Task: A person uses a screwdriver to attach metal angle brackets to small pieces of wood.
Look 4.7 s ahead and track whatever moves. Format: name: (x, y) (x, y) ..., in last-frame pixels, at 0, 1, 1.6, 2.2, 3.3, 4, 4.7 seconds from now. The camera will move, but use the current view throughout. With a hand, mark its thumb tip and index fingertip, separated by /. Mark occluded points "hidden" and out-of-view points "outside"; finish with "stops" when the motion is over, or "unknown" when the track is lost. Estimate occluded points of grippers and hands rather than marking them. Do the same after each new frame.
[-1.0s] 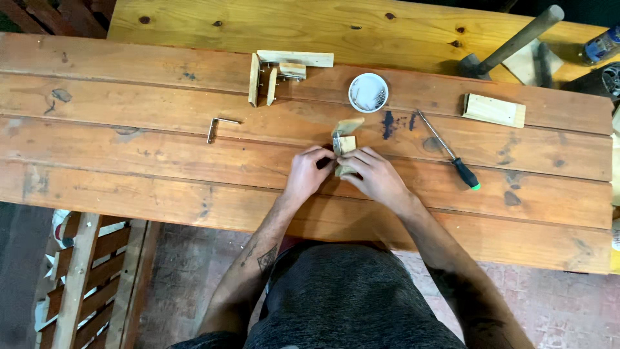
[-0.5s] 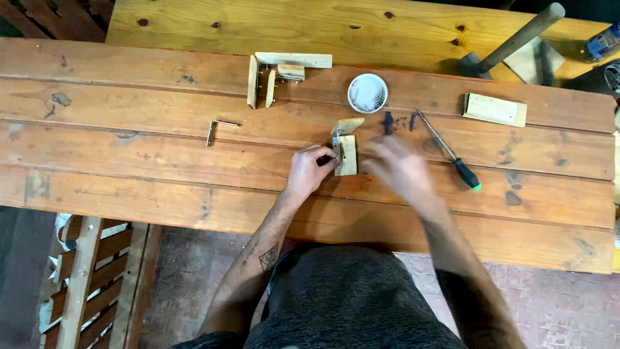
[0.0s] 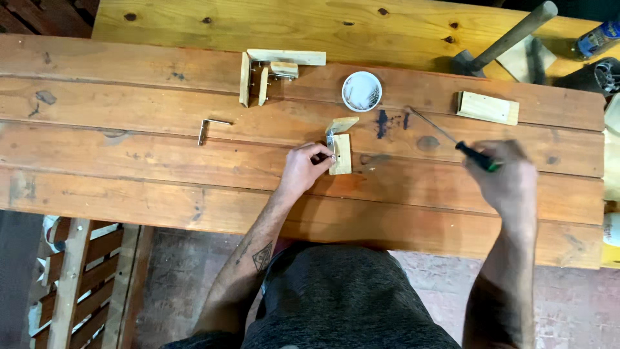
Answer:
screwdriver with black and green handle: (457, 144) (351, 139) (344, 144) (339, 134) (339, 142) stops
right hand: (464, 166)/(467, 150) (368, 137)/(368, 113) (342, 152)/(355, 138) (349, 129)/(340, 115) (337, 149)/(340, 138) (346, 138)/(336, 130) (343, 145)/(338, 134)

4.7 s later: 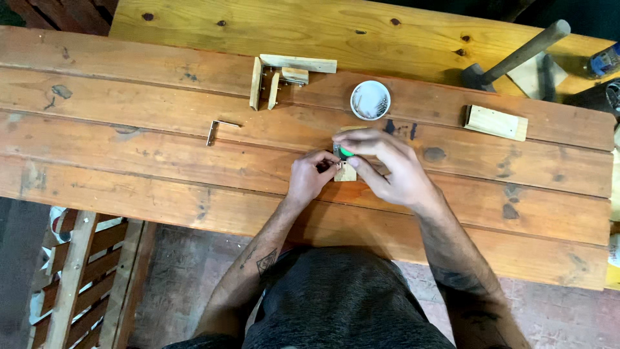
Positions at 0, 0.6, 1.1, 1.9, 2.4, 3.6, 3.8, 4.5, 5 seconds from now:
screwdriver with black and green handle: (345, 153) (347, 152) (348, 152) (345, 153) (353, 141) (455, 166) (458, 177) (458, 177) hidden
two wood pieces joined by a metal angle bracket: (344, 157) (342, 155) (345, 157) (343, 152) (342, 151) (340, 153) (341, 161) (380, 112) (401, 93)
left hand: (336, 166)/(339, 159) (337, 163)/(336, 162) (337, 165)/(337, 162) (338, 165)/(335, 162) (336, 165)/(336, 161) (335, 175)/(334, 168) (340, 182)/(339, 176) (340, 152)/(342, 145) (355, 128)/(353, 126)
right hand: (351, 156)/(347, 145) (335, 159)/(349, 152) (354, 159)/(345, 145) (348, 159)/(327, 142) (338, 153)/(342, 132) (438, 160)/(443, 156) (352, 160)/(357, 136) (382, 112)/(386, 100) (405, 87)/(406, 77)

